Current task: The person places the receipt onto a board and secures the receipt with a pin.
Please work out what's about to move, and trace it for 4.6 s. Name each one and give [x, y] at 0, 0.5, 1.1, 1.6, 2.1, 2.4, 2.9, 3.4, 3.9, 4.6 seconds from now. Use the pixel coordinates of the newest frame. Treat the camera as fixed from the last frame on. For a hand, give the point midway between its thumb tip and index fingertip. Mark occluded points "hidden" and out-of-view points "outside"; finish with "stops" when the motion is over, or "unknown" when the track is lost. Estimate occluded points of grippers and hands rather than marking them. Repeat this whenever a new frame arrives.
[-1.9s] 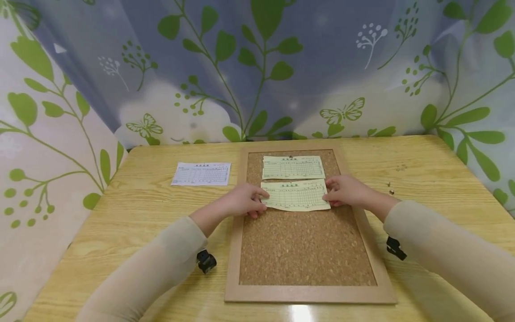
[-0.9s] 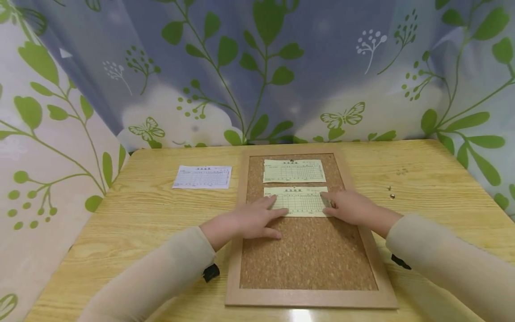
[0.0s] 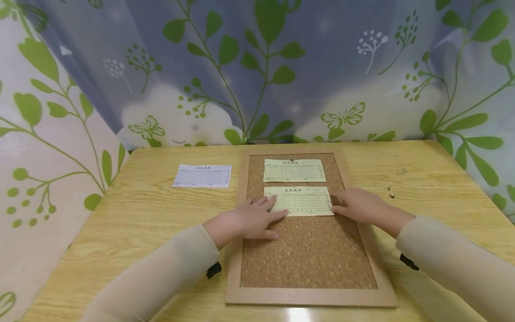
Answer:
metal thumbtack: [392, 196] [392, 196] [392, 196] [388, 196] [372, 195] [356, 190] [336, 186] [328, 187] [316, 187] [302, 183]
right hand: [327, 199] [358, 193] [386, 191] [381, 196] [366, 193] [352, 189] [332, 185] [325, 186] [313, 185] [301, 181]

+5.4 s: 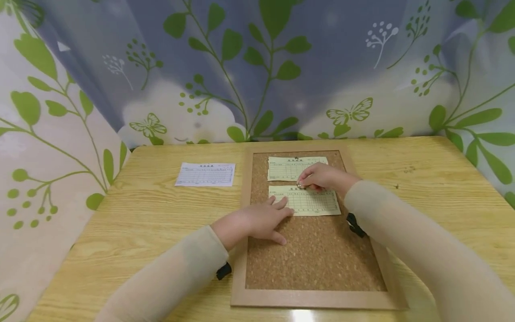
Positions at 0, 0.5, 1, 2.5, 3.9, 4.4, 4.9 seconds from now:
right hand: [297, 183] [297, 183] [298, 184] [300, 186] [299, 186] [299, 185] [275, 183]

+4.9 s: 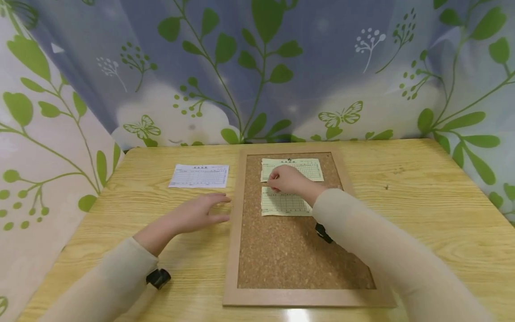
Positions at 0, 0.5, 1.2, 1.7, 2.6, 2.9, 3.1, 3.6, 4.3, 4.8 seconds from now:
white receipt: [199, 176] [199, 176] [200, 176] [196, 185] [193, 182] [204, 189] [218, 195] [245, 205] [269, 214] [281, 221]
left hand: [232, 205] [209, 187] [188, 178] [183, 184] [175, 185] [184, 189] [196, 193] [221, 202] [237, 213] [250, 217]
right hand: [268, 184] [233, 181] [230, 186] [229, 187] [234, 190] [242, 187] [251, 188] [275, 190] [297, 198] [308, 205]

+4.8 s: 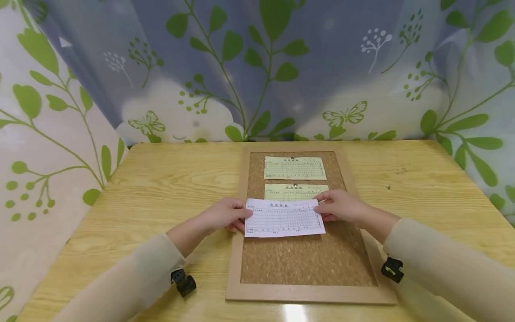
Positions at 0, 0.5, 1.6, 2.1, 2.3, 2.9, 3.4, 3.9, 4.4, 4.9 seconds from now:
white receipt: [284, 218] [289, 222] [297, 228] [300, 232] [300, 233] [301, 236] stops
left hand: [253, 214] [254, 218] [262, 222] [265, 223] [272, 226] [280, 258] [283, 262] unknown
right hand: [311, 203] [314, 208] [320, 215] [323, 217] [324, 219] [326, 221] [328, 222] stops

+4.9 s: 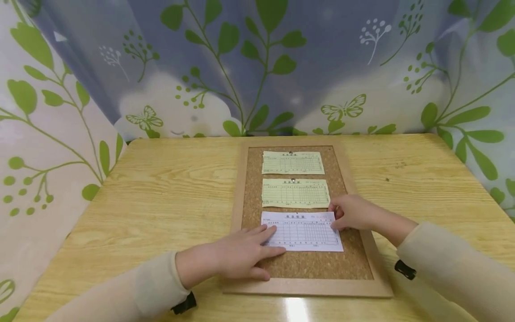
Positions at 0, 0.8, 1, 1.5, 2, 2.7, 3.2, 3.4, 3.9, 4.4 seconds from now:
right hand: [327, 220] [329, 217] [328, 219] [330, 218] [365, 190] [391, 181] [379, 175] stops

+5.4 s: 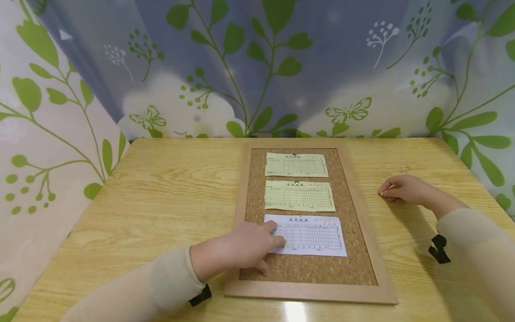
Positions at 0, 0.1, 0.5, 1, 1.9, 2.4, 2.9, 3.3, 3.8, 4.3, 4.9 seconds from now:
metal thumbtack: [380, 193] [377, 194] [370, 195] [361, 196] [333, 211] [319, 215] [316, 216] [309, 216] [302, 214] stops
right hand: [374, 192] [372, 193] [365, 194] [357, 196] [330, 209] [317, 213] [314, 214] [308, 213] [300, 210] stops

